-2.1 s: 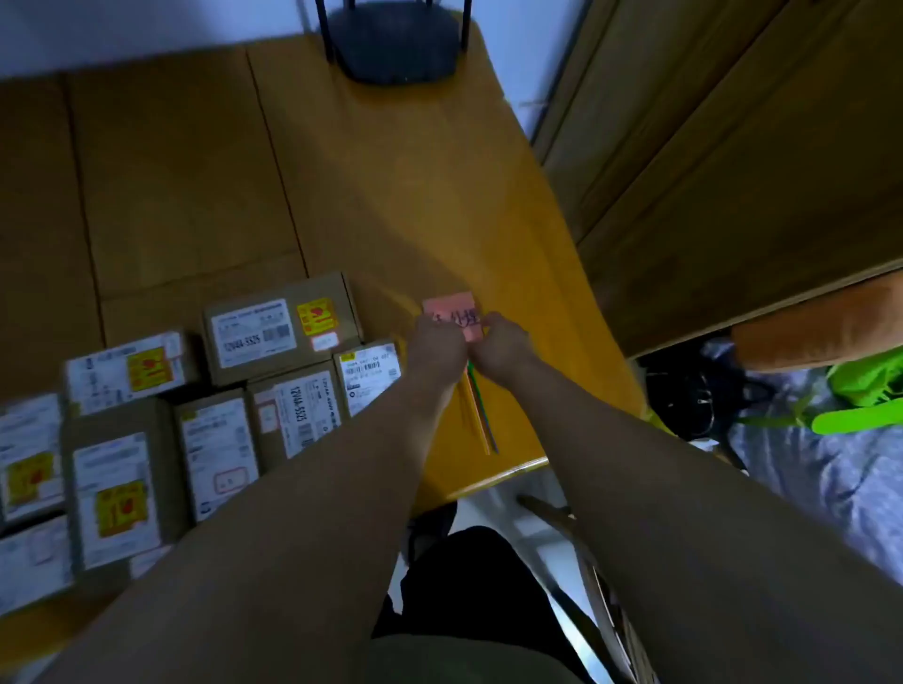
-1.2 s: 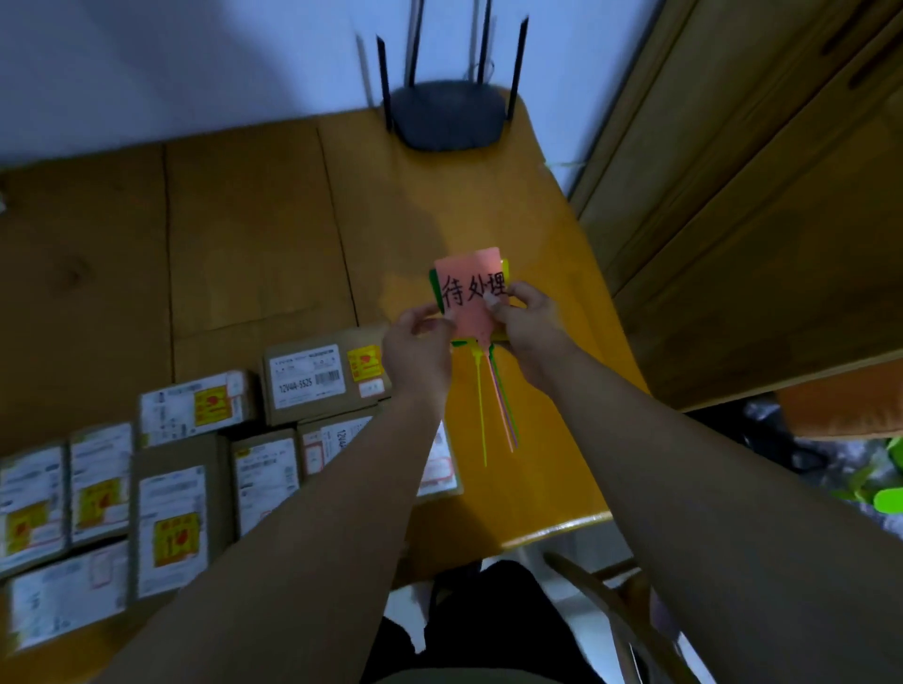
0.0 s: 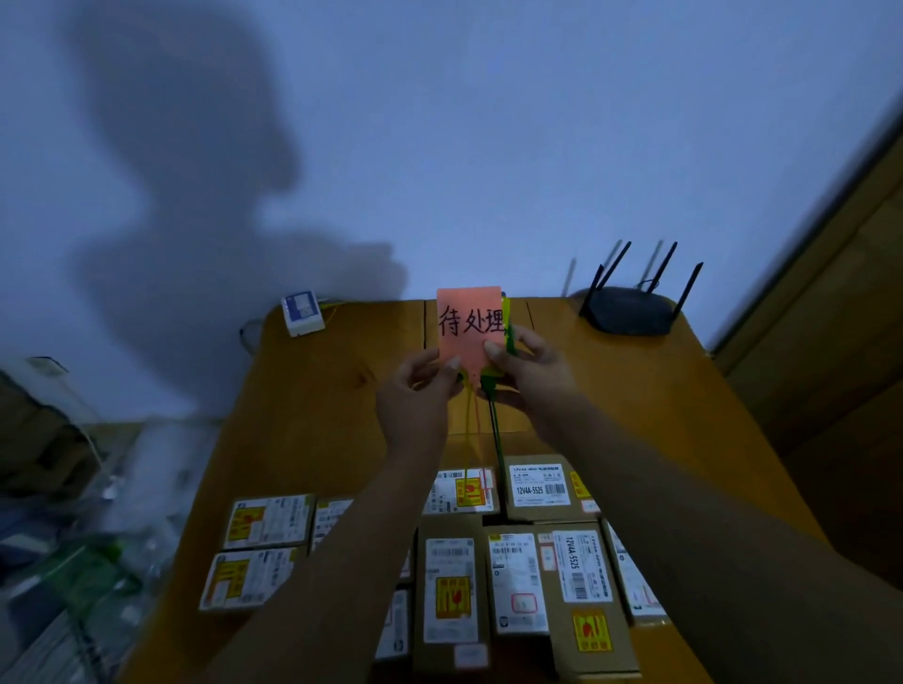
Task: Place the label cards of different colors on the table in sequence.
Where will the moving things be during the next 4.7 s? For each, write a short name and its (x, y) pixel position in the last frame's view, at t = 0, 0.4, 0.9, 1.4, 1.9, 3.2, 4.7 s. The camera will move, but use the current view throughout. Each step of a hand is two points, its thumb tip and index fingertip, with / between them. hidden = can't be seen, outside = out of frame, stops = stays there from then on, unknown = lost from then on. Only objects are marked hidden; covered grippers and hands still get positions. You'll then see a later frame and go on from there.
pink label card: (470, 323) (410, 335) (289, 354) (279, 379) stops
yellow label card: (505, 317) (450, 333) (344, 365) (332, 400) (330, 411) (388, 378) (403, 375)
green label card: (508, 336) (456, 341) (361, 373) (339, 399) (339, 414) (437, 387) (516, 360)
left hand: (454, 363)/(439, 352) (395, 366)/(387, 364) (261, 384)/(258, 382) (249, 394)/(247, 389) (271, 410)/(265, 397) (372, 391)/(373, 389) (505, 369)/(501, 369)
right hand: (487, 347)/(484, 333) (436, 365)/(441, 336) (336, 380)/(347, 364) (316, 404)/(331, 392) (315, 415)/(326, 406) (427, 390)/(436, 385) (528, 364)/(528, 364)

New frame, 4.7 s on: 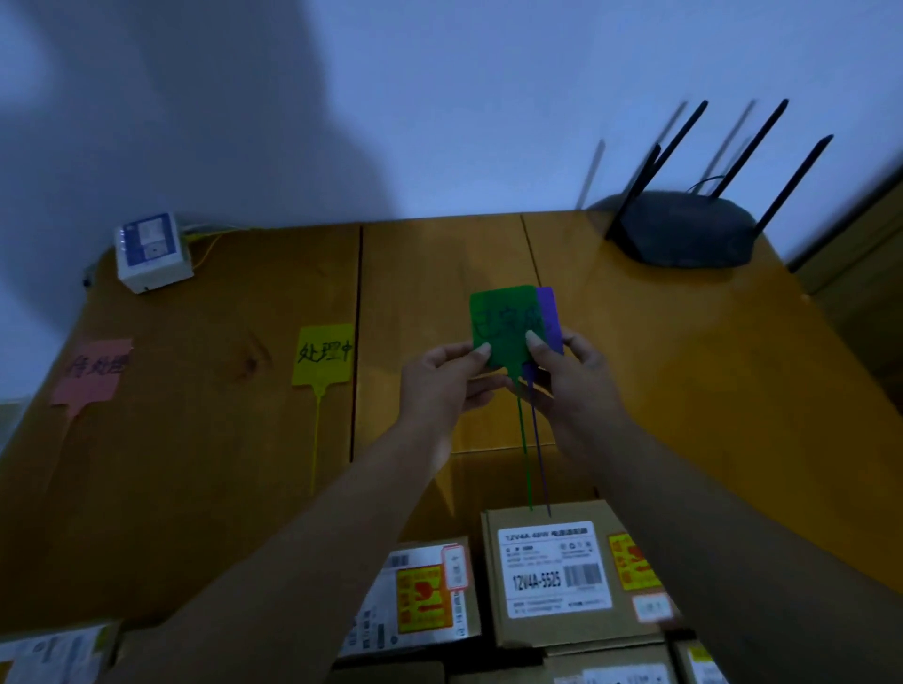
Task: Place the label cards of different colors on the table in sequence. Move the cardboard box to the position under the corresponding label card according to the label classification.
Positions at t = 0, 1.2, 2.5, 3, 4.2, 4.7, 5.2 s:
green label card: (505, 326) (553, 345) stops
purple label card: (547, 322) (661, 362) (723, 348) (718, 342) stops
flat power adapter box: (571, 571) (571, 571) (571, 571) (571, 571) (637, 532) hidden hidden
left hand: (486, 348)/(479, 347) (543, 361)/(537, 372) (734, 359)/(713, 358) (712, 365)/(704, 359) (555, 498)/(497, 466) (454, 401)/(466, 247) unknown
right hand: (528, 338)/(529, 337) (678, 365)/(676, 366) (756, 375)/(764, 362) (735, 380)/(735, 367) (681, 453)/(691, 455) outside unknown

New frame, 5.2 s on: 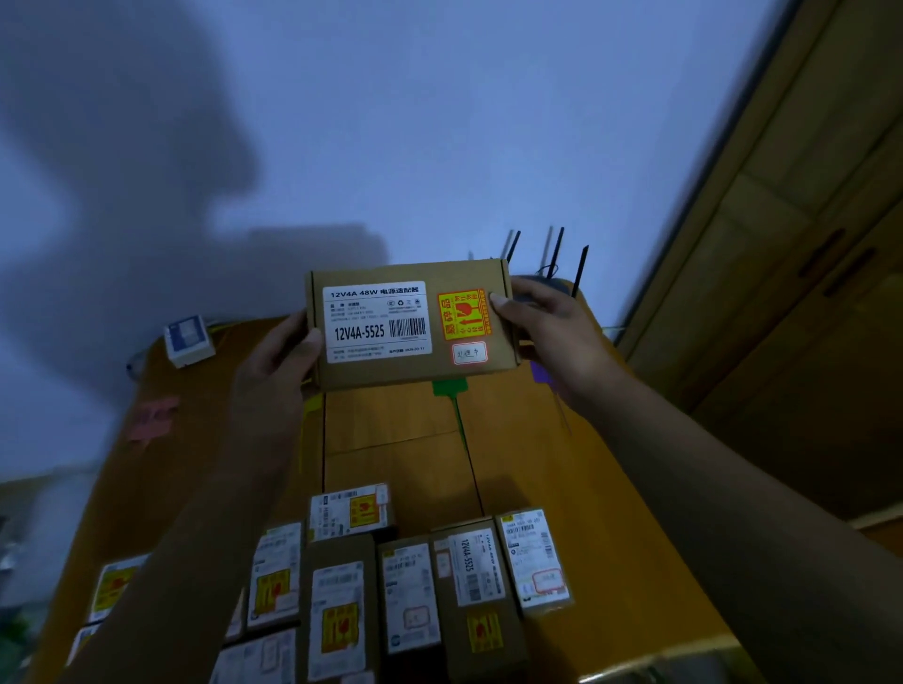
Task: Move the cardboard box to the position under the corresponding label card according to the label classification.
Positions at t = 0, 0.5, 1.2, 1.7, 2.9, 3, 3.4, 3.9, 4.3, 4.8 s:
flat power adapter box: (412, 323) (492, 391) (616, 395) (605, 379) (350, 423) stops
small box with fragile sticker: (350, 512) (350, 512) (350, 512) (350, 512) (350, 512) (350, 512) (350, 512) (349, 511) (354, 452) (360, 410)
left hand: (313, 337)/(319, 307) (424, 407)/(416, 382) (579, 402)/(566, 390) (561, 388)/(552, 371) (302, 438)/(300, 424) (303, 436)/(297, 423) (296, 443)/(284, 426) (312, 495)/(295, 531) (329, 449)/(321, 422) (342, 380)/(332, 374)
right hand: (499, 298)/(492, 286) (547, 378)/(546, 371) (659, 387)/(668, 387) (649, 372)/(653, 370) (381, 407)/(381, 410) (380, 408)/(384, 410) (385, 415)/(405, 406) (376, 489)/(381, 491) (392, 441)/(399, 451) (390, 451)/(386, 438)

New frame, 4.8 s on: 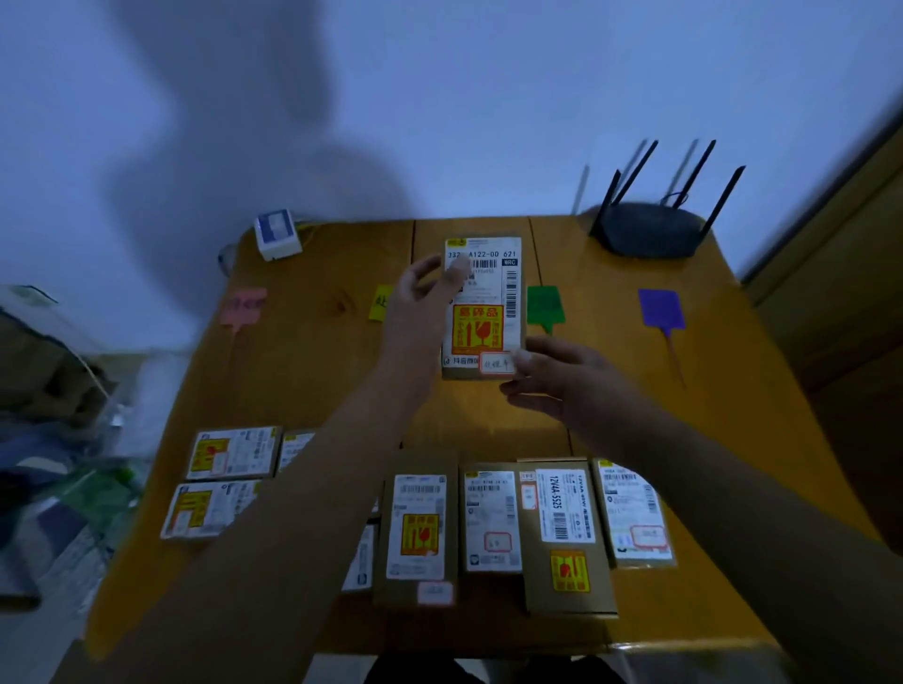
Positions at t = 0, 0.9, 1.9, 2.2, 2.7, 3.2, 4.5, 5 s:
small box with fragile sticker: (483, 306) (477, 368) (469, 403) stops
small box with white label: (635, 512) (635, 512) (635, 512) (635, 512) (635, 512) (635, 512) (648, 451) (619, 395)
left hand: (467, 267)/(449, 264) (450, 371)/(443, 354) (444, 394)/(439, 387) (450, 403)/(444, 392) (427, 403)/(422, 387) (525, 478)/(525, 461) (626, 480)/(614, 450) (595, 434)/(579, 392)
right hand: (519, 356)/(503, 346) (504, 378)/(504, 367) (480, 416)/(490, 405) (481, 414)/(486, 407) (478, 395)/(493, 388) (576, 464)/(584, 460) (679, 477)/(675, 452) (642, 428)/(646, 392)

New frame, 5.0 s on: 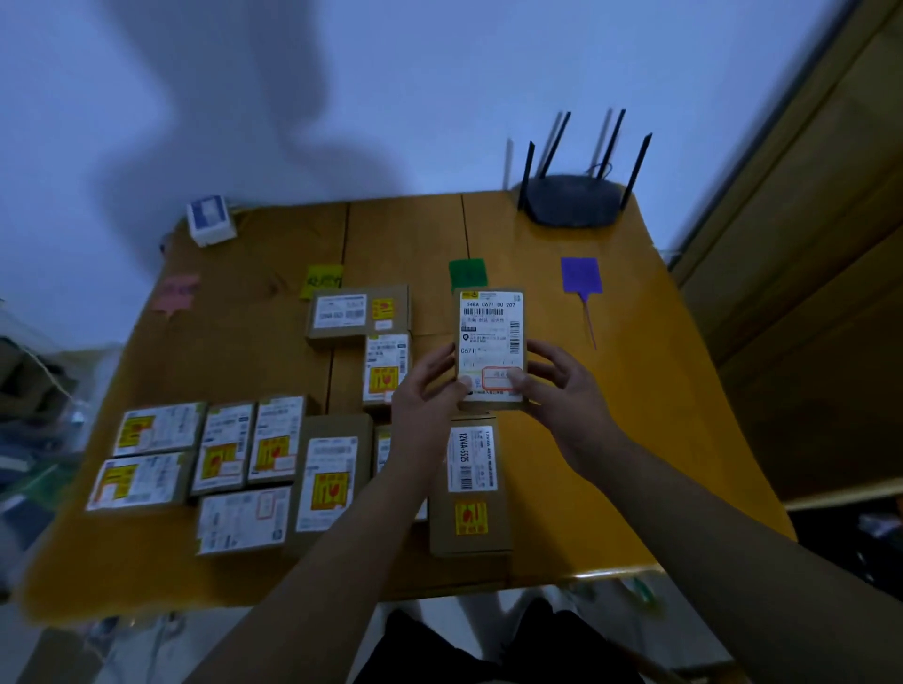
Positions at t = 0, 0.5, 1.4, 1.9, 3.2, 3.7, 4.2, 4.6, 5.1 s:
small box with white label: (491, 347) (450, 345) (209, 329) (179, 327) stops
flat power adapter box: (470, 487) (470, 487) (470, 487) (470, 487) (470, 487) (470, 487) (470, 485) (488, 486) (439, 382)
left hand: (466, 382)/(453, 345) (428, 380)/(414, 346) (166, 358)/(170, 339) (156, 346)/(164, 333) (268, 348)/(275, 337) (406, 435)/(411, 423) (474, 480)/(459, 394) (488, 491)/(487, 407) (382, 352)/(376, 326)
right hand: (509, 374)/(517, 343) (472, 369)/(478, 338) (212, 348)/(241, 335) (178, 338)/(192, 334) (291, 359)/(298, 341) (459, 419)/(464, 405) (488, 473)/(515, 445) (491, 461)/(502, 447) (456, 351)/(466, 313)

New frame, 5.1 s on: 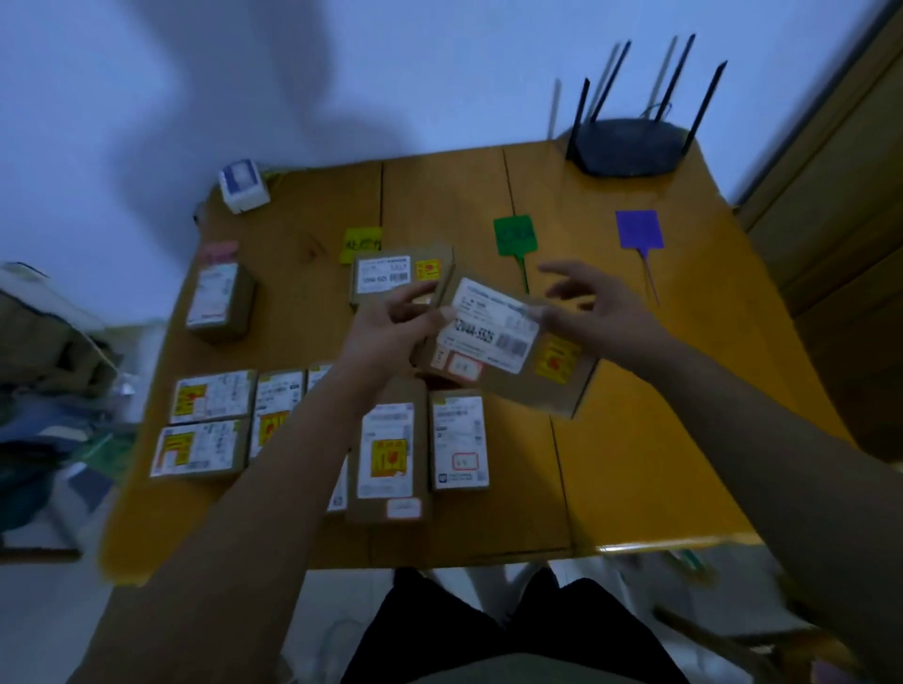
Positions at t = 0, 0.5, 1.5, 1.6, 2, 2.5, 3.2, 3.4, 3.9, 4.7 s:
flat power adapter box: (511, 343) (454, 270) (712, 256) (733, 260) (731, 271) (724, 275) stops
long box with fragile sticker: (388, 451) (388, 451) (388, 451) (388, 451) (388, 451) (388, 451) (388, 451) (388, 451) (404, 445) (344, 253)
small box with white label: (459, 440) (459, 440) (459, 440) (459, 440) (459, 440) (459, 440) (459, 440) (459, 440) (466, 444) (444, 236)
left hand: (450, 311)/(440, 284) (377, 271)/(368, 264) (656, 258)/(656, 248) (685, 268)/(698, 254) (694, 276)/(693, 262) (664, 255)/(656, 243) (394, 387)/(401, 385) (365, 431)/(348, 414) (370, 444)/(365, 435) (300, 264)/(296, 249)
right hand: (529, 309)/(536, 267) (501, 235)/(517, 219) (770, 260)/(782, 255) (783, 260)/(799, 260) (773, 267)/(789, 273) (720, 244)/(719, 237) (468, 402)/(485, 378) (464, 439)/(497, 407) (462, 444)/(479, 442) (461, 256)/(480, 246)

